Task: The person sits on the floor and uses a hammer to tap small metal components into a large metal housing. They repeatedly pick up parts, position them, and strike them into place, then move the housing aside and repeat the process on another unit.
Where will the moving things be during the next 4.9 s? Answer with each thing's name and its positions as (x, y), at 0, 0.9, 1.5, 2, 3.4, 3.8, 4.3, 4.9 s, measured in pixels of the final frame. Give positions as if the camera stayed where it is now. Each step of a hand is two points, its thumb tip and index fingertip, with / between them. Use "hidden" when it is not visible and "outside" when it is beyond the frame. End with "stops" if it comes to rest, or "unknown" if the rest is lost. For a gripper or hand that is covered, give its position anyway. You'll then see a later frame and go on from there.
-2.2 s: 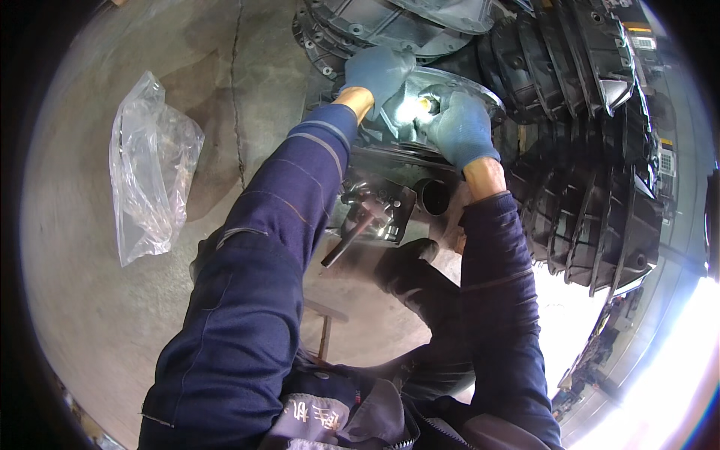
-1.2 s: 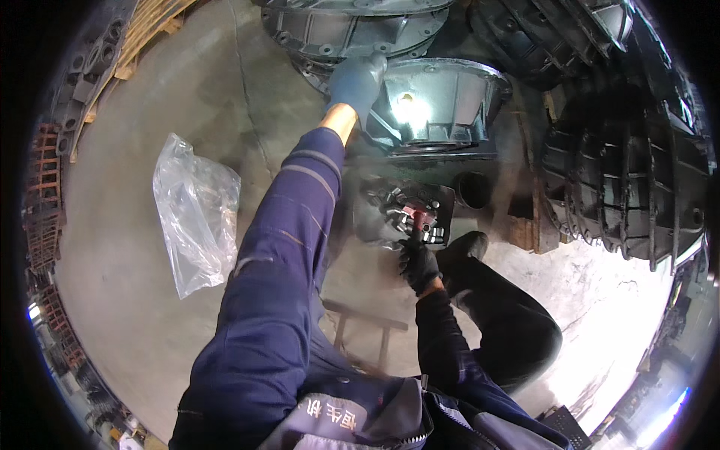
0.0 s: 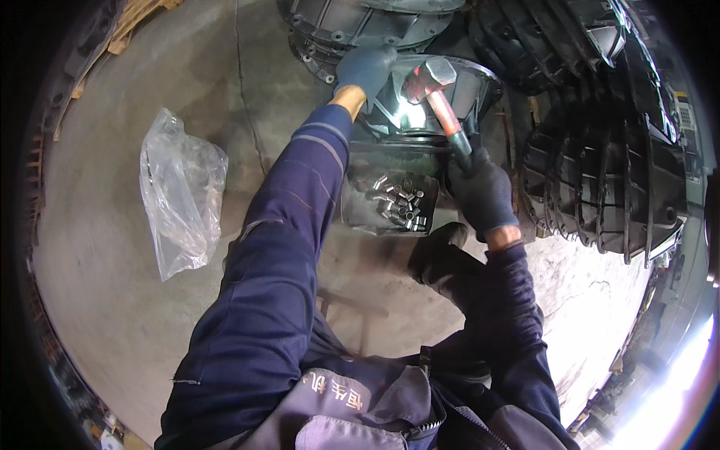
red-handled hammer: (443, 110) (381, 225) (379, 224) (379, 224) (404, 212) (574, 118) (597, 110) (459, 109)
cylindrical steel bushing driver: hidden hidden hidden (447, 151) (418, 92) stops
left hand: (397, 51)/(383, 60) (385, 45)/(372, 48) (380, 50)/(364, 51) (386, 45)/(376, 57) (386, 45)/(375, 57) (393, 47)/(382, 58) stops
right hand: (453, 168)/(470, 165) (368, 247)/(364, 251) (406, 190)/(409, 195) (438, 161)/(441, 142) (392, 237)/(390, 234) (508, 160)/(511, 153) (516, 141)/(522, 134) (472, 165)/(483, 159)

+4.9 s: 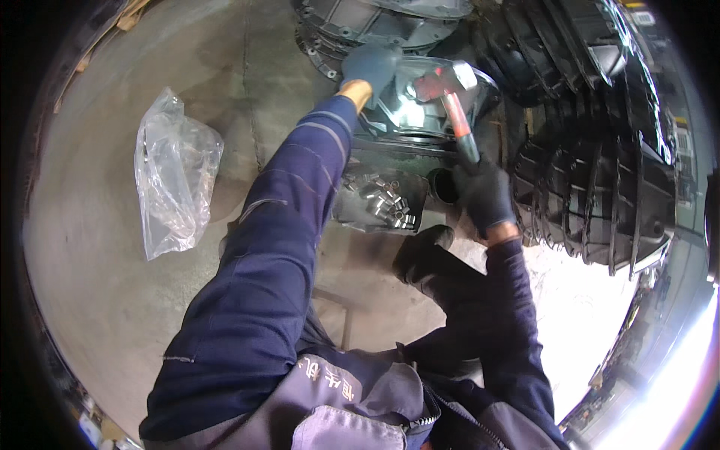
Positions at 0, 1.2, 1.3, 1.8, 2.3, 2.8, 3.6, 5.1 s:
red-handled hammer: (456, 112) (500, 69) (618, 54) (582, 47) (555, 50) (534, 59) (510, 111) (380, 221)
left hand: (396, 50)/(383, 59) (398, 49)/(386, 60) (399, 47)/(386, 57) (398, 46)/(386, 57) (401, 52)/(388, 60) (400, 51)/(388, 61) (401, 53)/(389, 59) (369, 56)/(350, 61)
right hand: (463, 167)/(475, 162) (514, 138)/(523, 139) (562, 118)/(566, 123) (549, 117)/(562, 124) (541, 118)/(553, 127) (533, 127)/(549, 135) (494, 141)/(501, 140) (396, 197)/(410, 192)

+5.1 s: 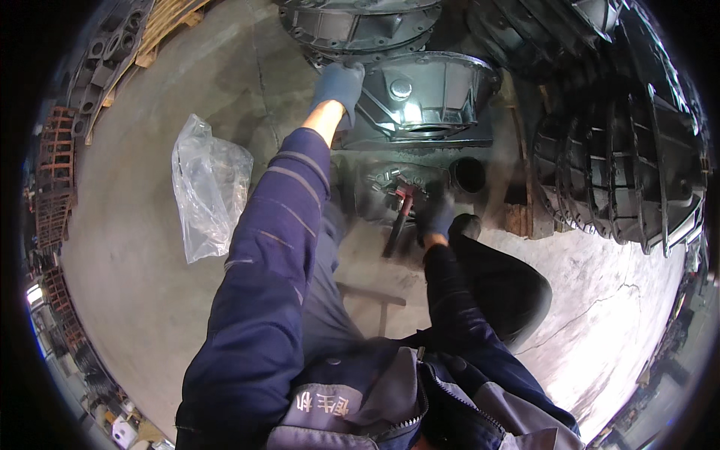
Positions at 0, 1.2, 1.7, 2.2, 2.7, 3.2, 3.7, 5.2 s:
large gray metal bell housing: (423, 97) (438, 89) (439, 110) (442, 89) (434, 94) (425, 96) stops
left hand: (361, 61)/(348, 68) (388, 47)/(378, 58) (380, 58)/(373, 60) (438, 39)/(410, 40) (409, 44)/(388, 52) (404, 39)/(384, 51) (402, 33)/(384, 43) (485, 128)/(497, 123)
right hand: (415, 190)/(428, 185) (436, 133)/(425, 125) (444, 134)/(428, 124) (464, 123)/(439, 112) (464, 129)/(437, 119) (442, 178)/(438, 182) (421, 191)/(425, 189) (487, 133)/(499, 109)

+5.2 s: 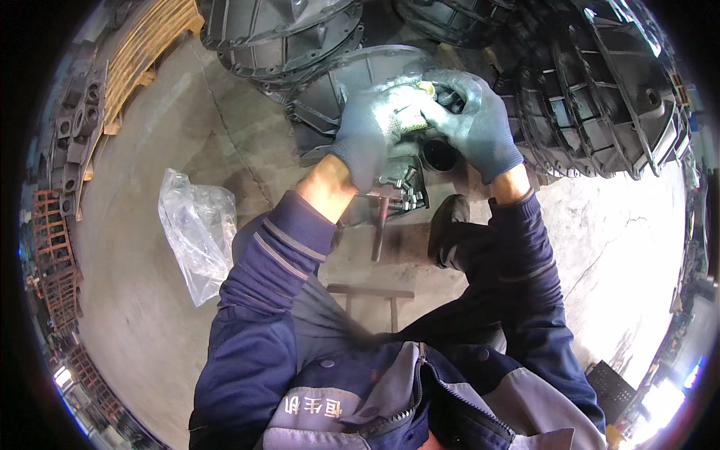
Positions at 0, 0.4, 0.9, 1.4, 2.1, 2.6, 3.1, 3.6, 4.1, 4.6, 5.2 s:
small brass-lined metal bushing: (425, 90) (428, 84) (435, 88) (435, 88) (443, 94) (453, 153) (436, 153) (430, 157) (442, 150) (445, 78) (421, 73)
left hand: (419, 103)/(431, 94) (416, 89)/(425, 82) (412, 90)/(417, 81) (415, 93)/(413, 76) (417, 93)/(416, 79) (373, 56)/(352, 59) (377, 53)/(354, 58) (377, 53)/(354, 58) (375, 48)/(355, 53) (379, 43)/(353, 58) (381, 41)/(358, 58)
right hand: (423, 107)/(431, 81) (423, 101)/(430, 77) (433, 99)/(433, 78) (438, 98)/(433, 76) (443, 105)/(438, 84) (450, 159)/(455, 148) (432, 158)/(437, 152) (424, 163)/(436, 159) (439, 155)/(446, 151) (444, 88)/(448, 78) (423, 81)/(433, 72)

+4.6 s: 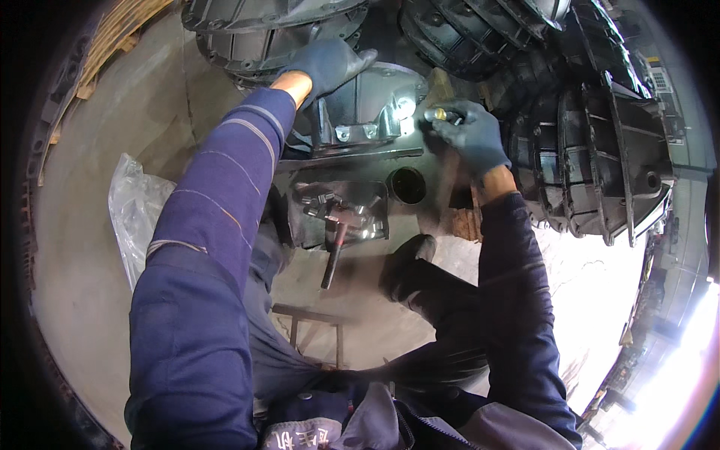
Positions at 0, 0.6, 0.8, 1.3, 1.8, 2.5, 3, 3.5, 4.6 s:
red-handled hammer: (340, 238) (340, 238) (340, 238) (340, 238) (340, 238) (340, 238) (345, 231) (489, 134) (473, 99)
small brass-lined metal bushing: (440, 115) (413, 102) stops
left hand: (375, 57)/(341, 67) (378, 56)/(347, 68) (378, 58)/(346, 69) (377, 57)/(346, 70) (375, 58)/(343, 68) (380, 46)/(357, 46) (367, 55)/(336, 67) (370, 53)/(341, 67) (372, 50)/(344, 58)
right hand: (434, 122)/(440, 111) (412, 109)/(424, 100) (415, 111)/(423, 100) (408, 110)/(415, 98) (409, 110)/(410, 97) (368, 232)/(375, 232) (329, 251)/(325, 254) (456, 188)/(462, 181) (450, 148)/(464, 153)

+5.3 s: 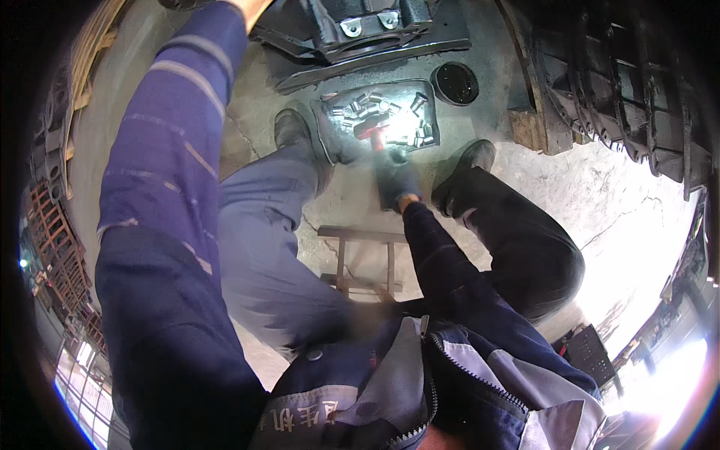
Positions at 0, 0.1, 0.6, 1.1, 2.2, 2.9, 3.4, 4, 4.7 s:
red-handled hammer: (377, 143) (375, 151) (375, 151) (375, 151) (385, 141) outside (486, 1) outside hidden
right hand: (384, 159)/(388, 156) (400, 133)/(407, 131) (399, 97)/(413, 94) (460, 1)/outside (377, 156)/(378, 166) (502, 43)/(521, 37) (509, 45)/(520, 33) (522, 32)/(530, 22) unknown

